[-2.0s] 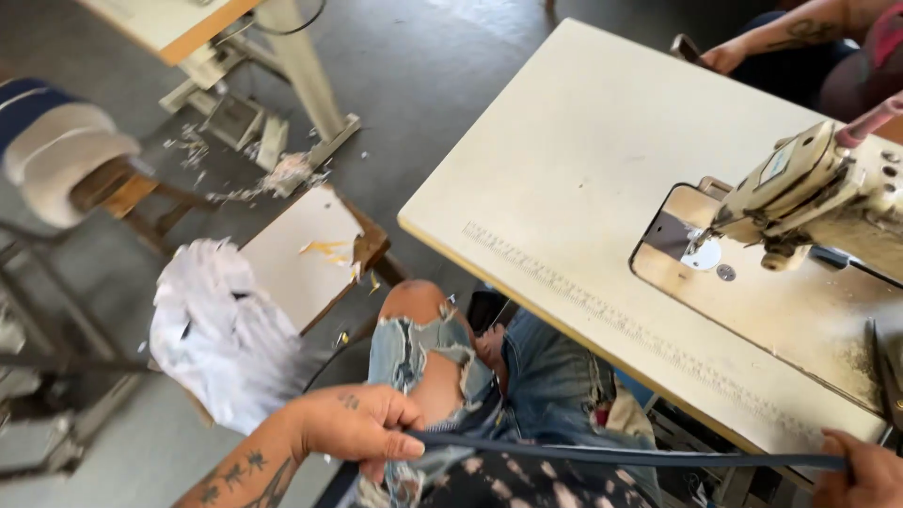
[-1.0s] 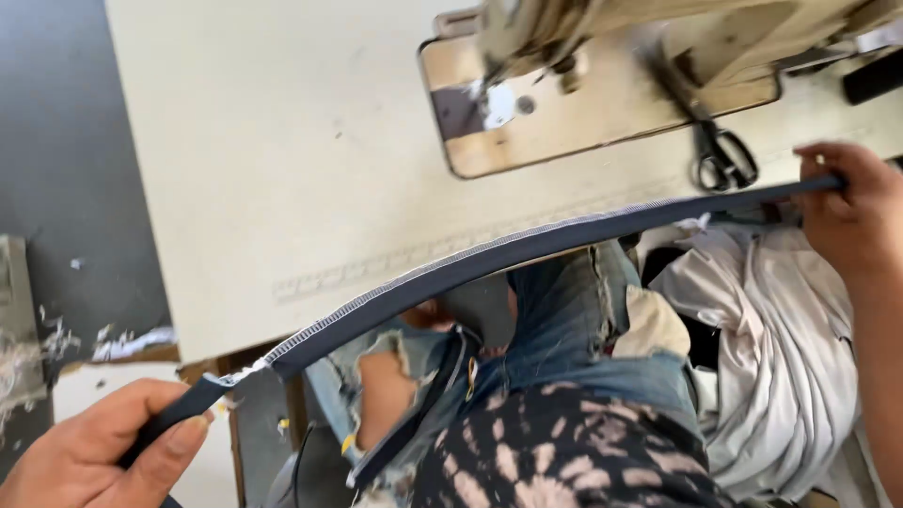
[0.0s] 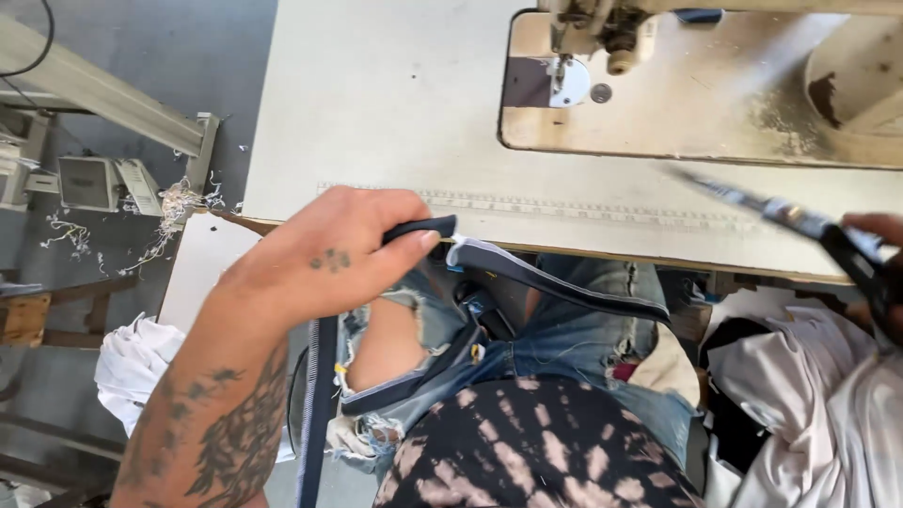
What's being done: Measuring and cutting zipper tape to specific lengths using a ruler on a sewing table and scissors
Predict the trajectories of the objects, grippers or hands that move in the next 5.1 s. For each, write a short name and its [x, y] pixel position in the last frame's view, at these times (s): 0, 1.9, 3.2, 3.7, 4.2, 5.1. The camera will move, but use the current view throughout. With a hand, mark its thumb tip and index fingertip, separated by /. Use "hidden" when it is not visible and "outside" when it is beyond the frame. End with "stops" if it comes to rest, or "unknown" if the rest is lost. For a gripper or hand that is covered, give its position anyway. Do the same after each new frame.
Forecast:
black-handled scissors: hidden [662, 298] [577, 216] [572, 270] [568, 313] [546, 185]
dark tape strip with white edge: [562, 289] [547, 293] hidden [587, 295] stops
dark tape strip with white edge: [319, 381] [380, 276] [539, 307] [646, 353] [514, 317] [561, 333]
dark tape strip with white edge: hidden hidden hidden [284, 393] [281, 432] [402, 395]
left hand: [431, 235]/[411, 254] [375, 262]/[395, 247] [519, 298]/[520, 296] [366, 327]/[346, 331] [361, 266]/[384, 236] [499, 285]/[483, 211]

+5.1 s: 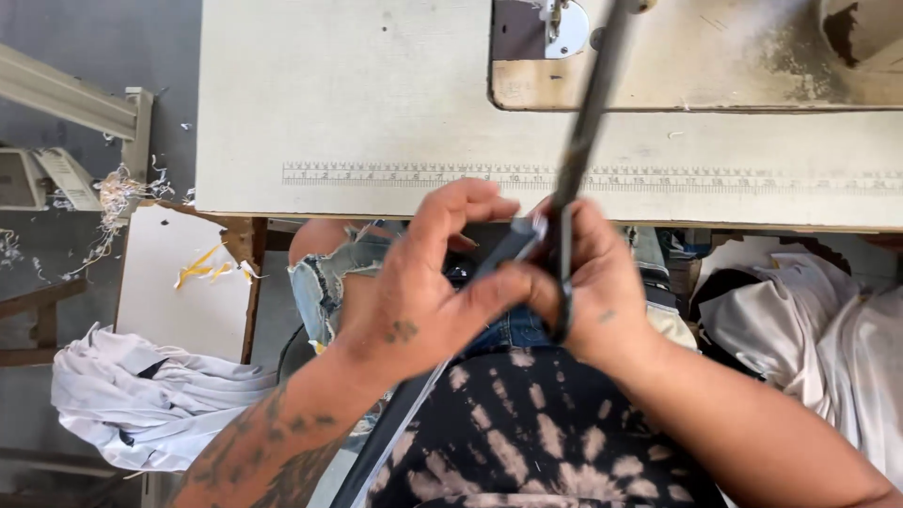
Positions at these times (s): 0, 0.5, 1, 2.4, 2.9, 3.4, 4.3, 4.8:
black-handled scissors: [576, 162] [648, 240] [698, 295] hidden hidden hidden [480, 192] [591, 273]
dark tape strip with white edge: [566, 312] [595, 319] hidden hidden hidden hidden hidden hidden
dark tape strip with white edge: [409, 402] [645, 323] [531, 315] [614, 314] [614, 314] hidden hidden hidden
dark tape strip with white edge: hidden [273, 398] [286, 452] [716, 370] [629, 279] [524, 323] hidden hidden
dark tape strip with white edge: hidden hidden hidden hidden [336, 414] [293, 468] [399, 432] [581, 343]
left hand: [524, 285]/[494, 196] [332, 331]/[313, 341] [353, 254]/[364, 229] [473, 468]/[494, 445] [350, 289]/[353, 301] [334, 294]/[349, 272] [457, 245]/[430, 186] [332, 429]/[325, 435]

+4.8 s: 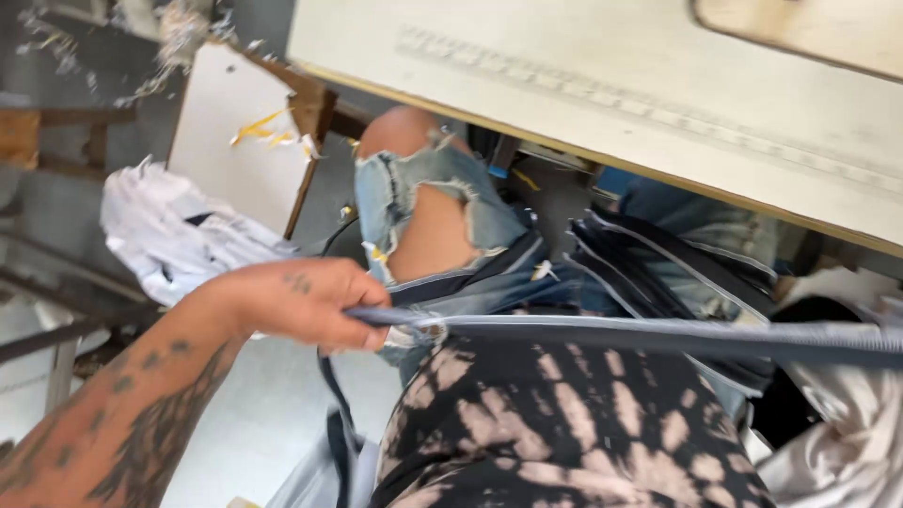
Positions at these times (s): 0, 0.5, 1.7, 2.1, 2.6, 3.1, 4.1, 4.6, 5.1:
black-handled scissors: [764, 266] [783, 343] hidden outside stops
dark tape strip with white edge: [677, 339] [620, 318] [674, 348] hidden hidden hidden hidden hidden hidden
dark tape strip with white edge: [336, 395] [394, 337] [518, 267] [674, 343] [684, 289] [677, 115] [674, 119] [690, 120] [709, 133]
left hand: [380, 341]/[370, 344] [429, 287]/[408, 297] [508, 311]/[504, 295] [624, 308]/[610, 302] [547, 234]/[515, 242] [314, 6]/[291, 24] [336, 18]/outside [364, 15]/[339, 2] [347, 9]/outside

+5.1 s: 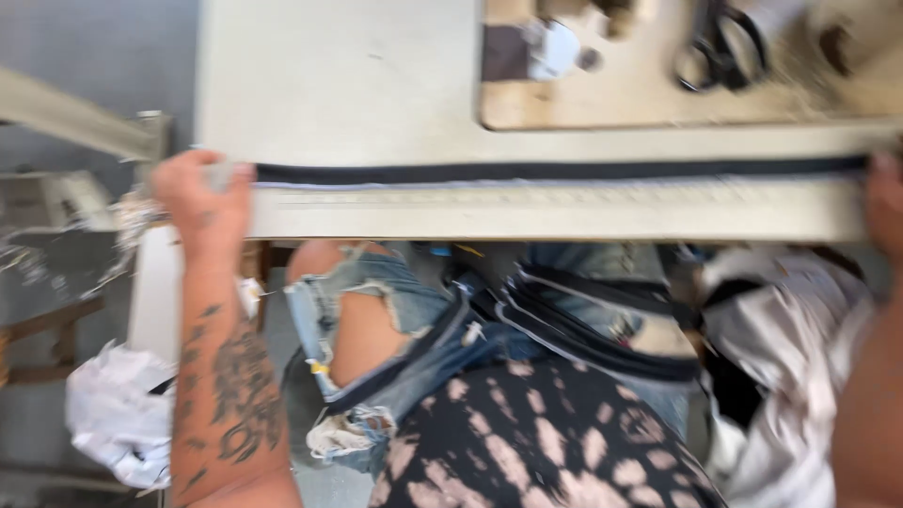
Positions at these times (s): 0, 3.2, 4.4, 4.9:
dark tape strip with white edge: hidden [479, 176] [544, 163] [534, 162]

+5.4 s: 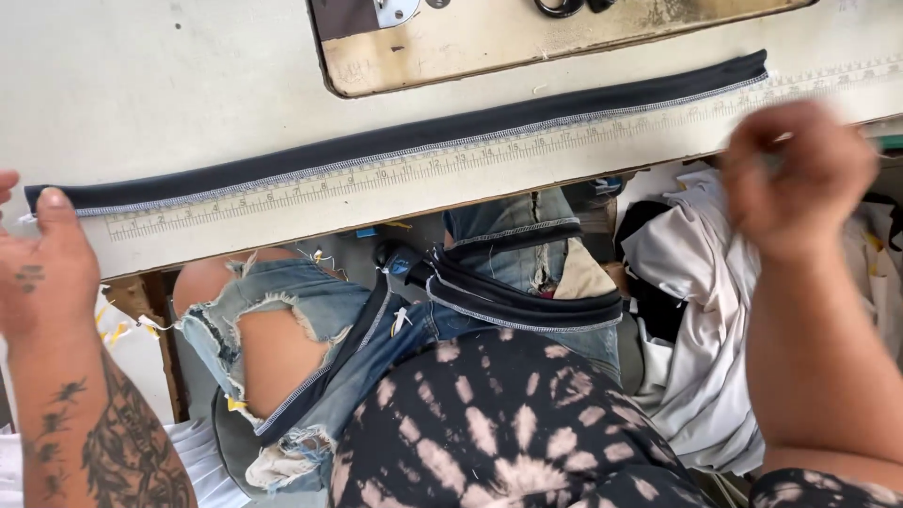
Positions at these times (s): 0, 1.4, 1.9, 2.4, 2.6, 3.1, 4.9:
dark tape strip with white edge: [511, 240] [419, 197] [395, 133] [406, 118] [382, 131] [381, 138] [416, 126]
dark tape strip with white edge: [409, 138] [343, 152] hidden hidden hidden hidden hidden
left hand: [47, 195]/[14, 178] [64, 285]/[59, 305] [9, 187]/[24, 219] [30, 179]/[36, 199] [33, 186]/[30, 207] [31, 190]/[26, 217] unknown

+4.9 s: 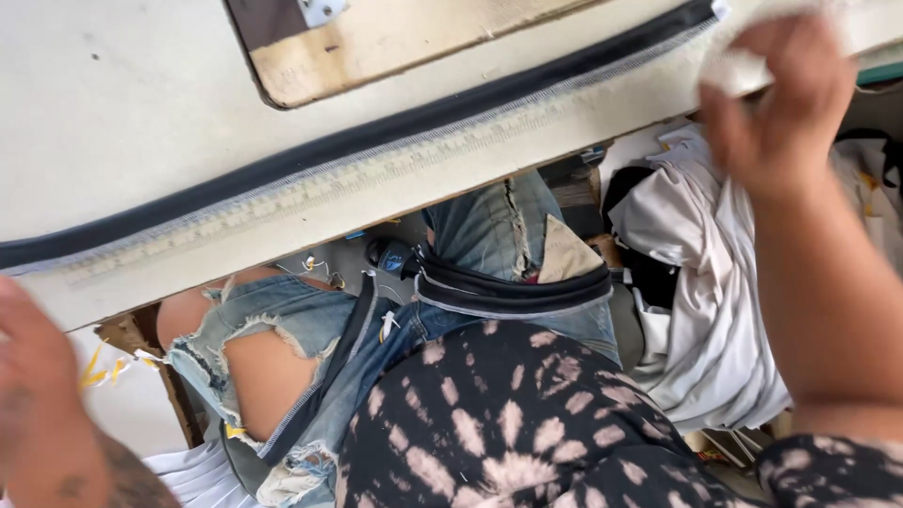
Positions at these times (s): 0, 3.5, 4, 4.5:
dark tape strip with white edge: [515, 296] [322, 167] [328, 153] [357, 150]
right hand: [690, 91]/[703, 70] [690, 4]/outside [669, 4]/outside [560, 266]/[561, 260]

